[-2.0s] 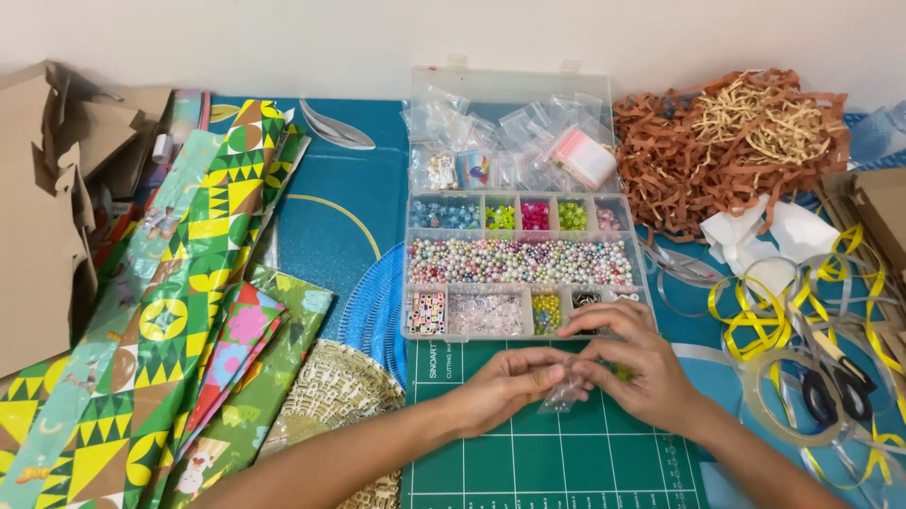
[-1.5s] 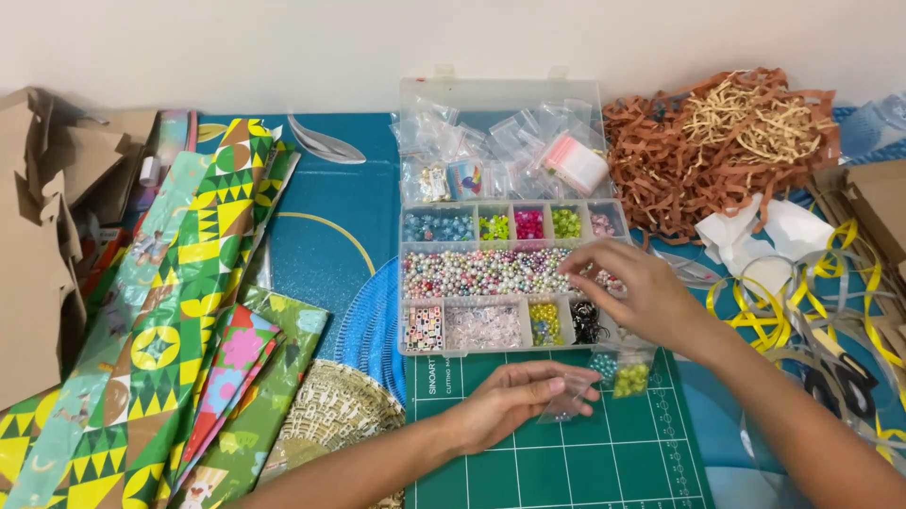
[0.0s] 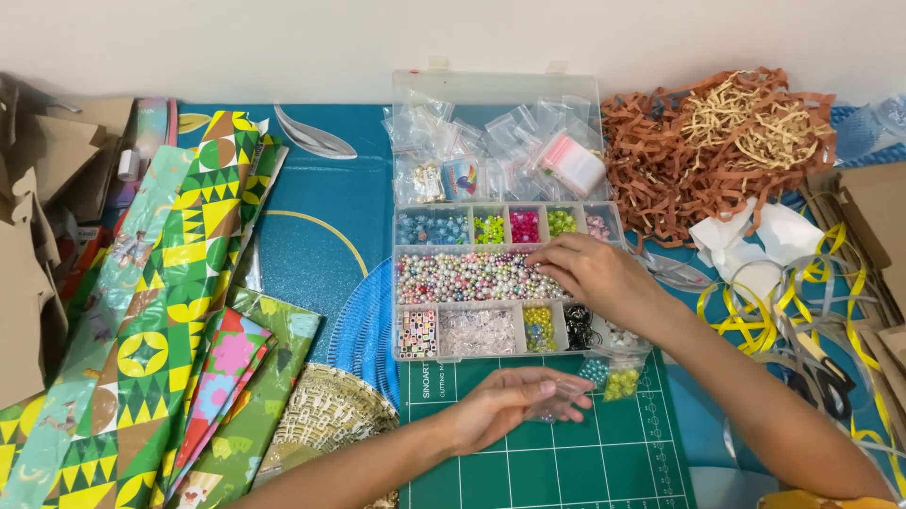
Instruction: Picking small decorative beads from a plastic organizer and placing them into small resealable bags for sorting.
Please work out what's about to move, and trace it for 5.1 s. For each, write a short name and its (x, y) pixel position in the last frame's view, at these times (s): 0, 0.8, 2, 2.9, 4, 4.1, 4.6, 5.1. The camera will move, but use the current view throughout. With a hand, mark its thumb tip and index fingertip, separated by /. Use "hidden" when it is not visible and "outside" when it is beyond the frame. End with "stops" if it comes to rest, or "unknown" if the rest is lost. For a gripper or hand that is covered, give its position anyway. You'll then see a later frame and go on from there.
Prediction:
right hand: (543, 273)/(530, 261) (589, 377)/(583, 359) (583, 384)/(579, 343) (525, 277)/(513, 267) (536, 281)/(494, 266) (534, 280)/(494, 265) (521, 271)/(509, 265) (536, 266)/(520, 256)

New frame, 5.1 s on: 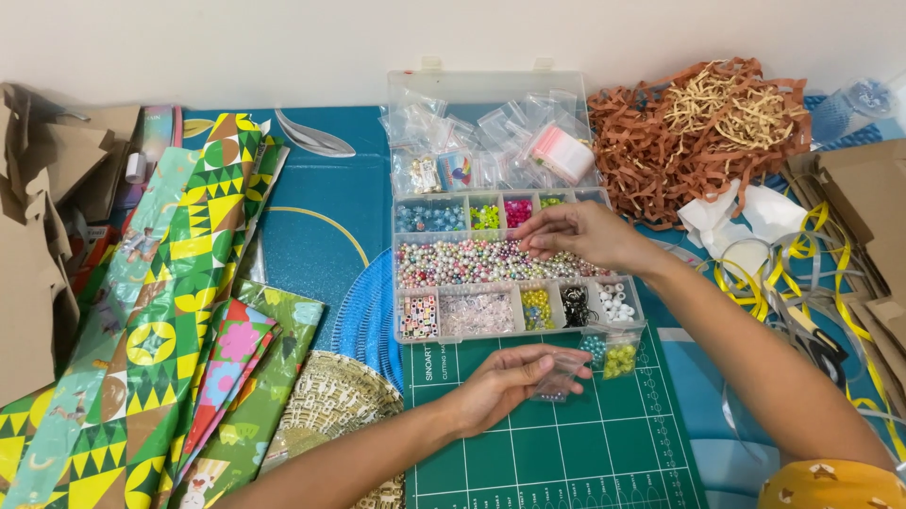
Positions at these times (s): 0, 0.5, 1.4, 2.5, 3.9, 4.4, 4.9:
right hand: (530, 246)/(514, 238) (542, 252)/(517, 237) (587, 360)/(569, 326) (586, 367)/(560, 345) unknown

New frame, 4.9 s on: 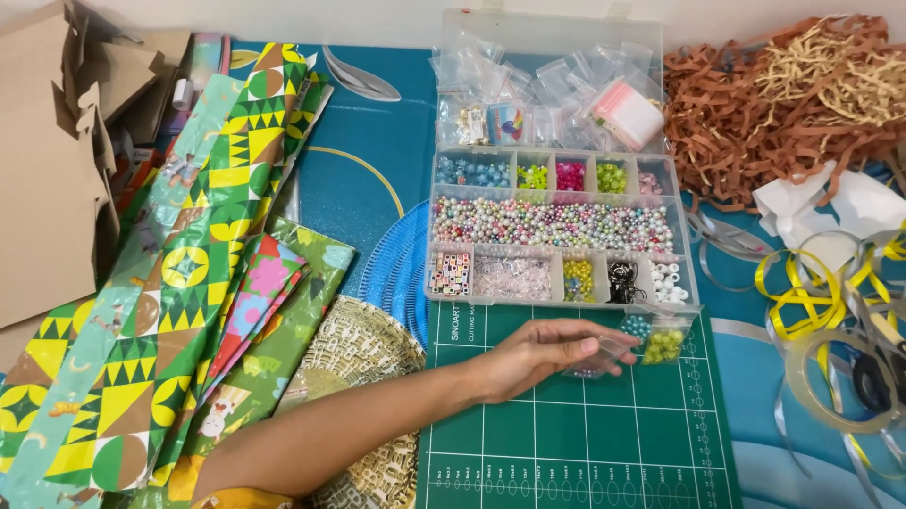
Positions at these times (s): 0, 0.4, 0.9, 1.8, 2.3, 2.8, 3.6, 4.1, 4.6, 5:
right hand: (775, 418)/(767, 400) (501, 236)/(486, 232) (484, 235)/(452, 228) (557, 256)/(542, 247) (615, 326)/(609, 314) (630, 328)/(618, 318) (629, 328)/(617, 308) (608, 352)/(616, 352) (613, 359)/(607, 353) (611, 357)/(606, 351)

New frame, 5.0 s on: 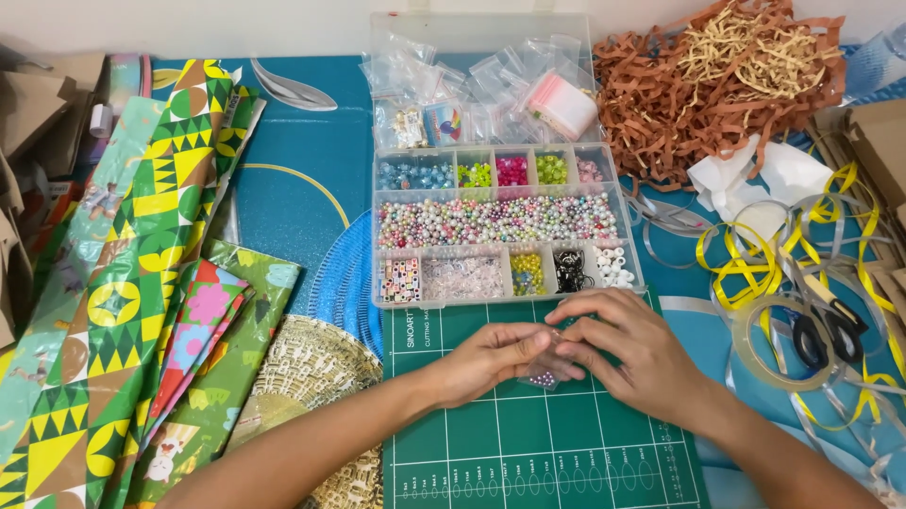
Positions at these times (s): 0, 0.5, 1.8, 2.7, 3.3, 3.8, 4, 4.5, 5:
left hand: (546, 340)/(579, 345) (547, 341)/(578, 344) (553, 339)/(587, 342) (553, 340)/(587, 341) (553, 341)/(587, 341) (549, 335)/(585, 335) (546, 334)/(581, 329) (545, 336)/(577, 323) (543, 336)/(576, 318)
right hand: (562, 350)/(558, 344) (574, 334)/(559, 333) (506, 240)/(498, 245) (511, 236)/(503, 245) (507, 240)/(505, 246) (513, 248)/(506, 245) (529, 250)/(523, 246) (579, 327)/(574, 301) (575, 329)/(561, 301)

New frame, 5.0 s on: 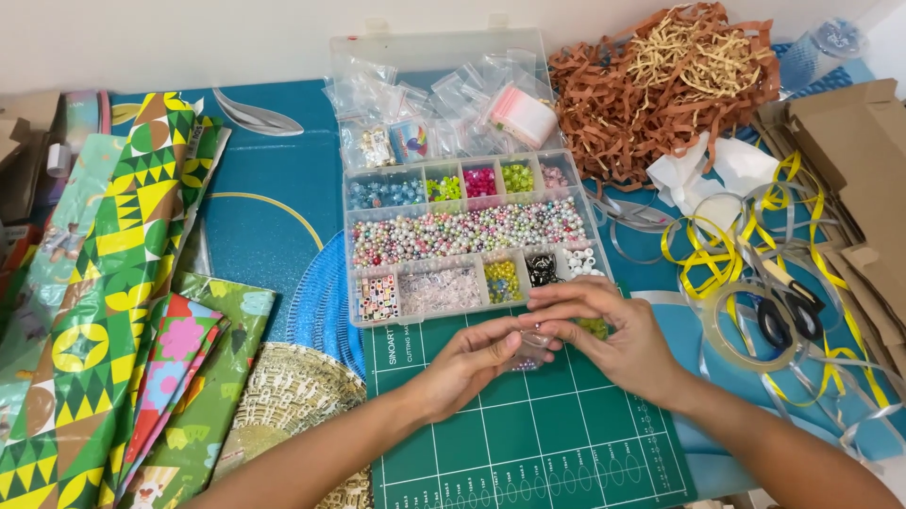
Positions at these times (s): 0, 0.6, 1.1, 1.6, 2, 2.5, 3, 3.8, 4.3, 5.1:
right hand: (547, 330)/(533, 305) (544, 329)/(516, 307) (513, 205)/(485, 204) (502, 216)/(484, 211) (499, 228)/(495, 224) (486, 232)/(479, 229) (496, 229)/(495, 225) (497, 238)/(481, 225) (491, 242)/(481, 230) (501, 224)/(488, 216)

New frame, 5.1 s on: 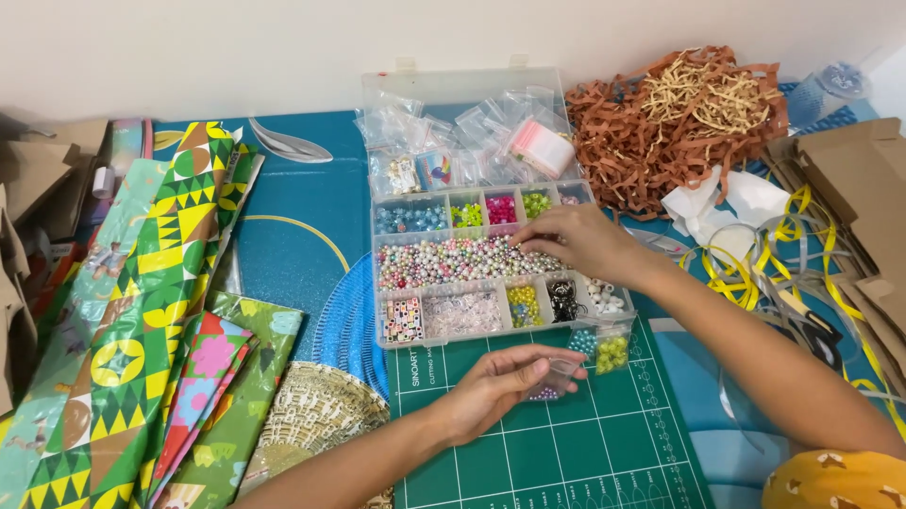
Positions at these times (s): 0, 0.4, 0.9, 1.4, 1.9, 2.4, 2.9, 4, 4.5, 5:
right hand: (525, 250)/(511, 242) (543, 259)/(528, 229) (559, 251)/(550, 243) (573, 354)/(564, 323) (571, 359)/(561, 330) (571, 359)/(560, 325) (574, 352)/(557, 331) (506, 248)/(492, 240) (546, 247)/(544, 247) (526, 257)/(502, 250)

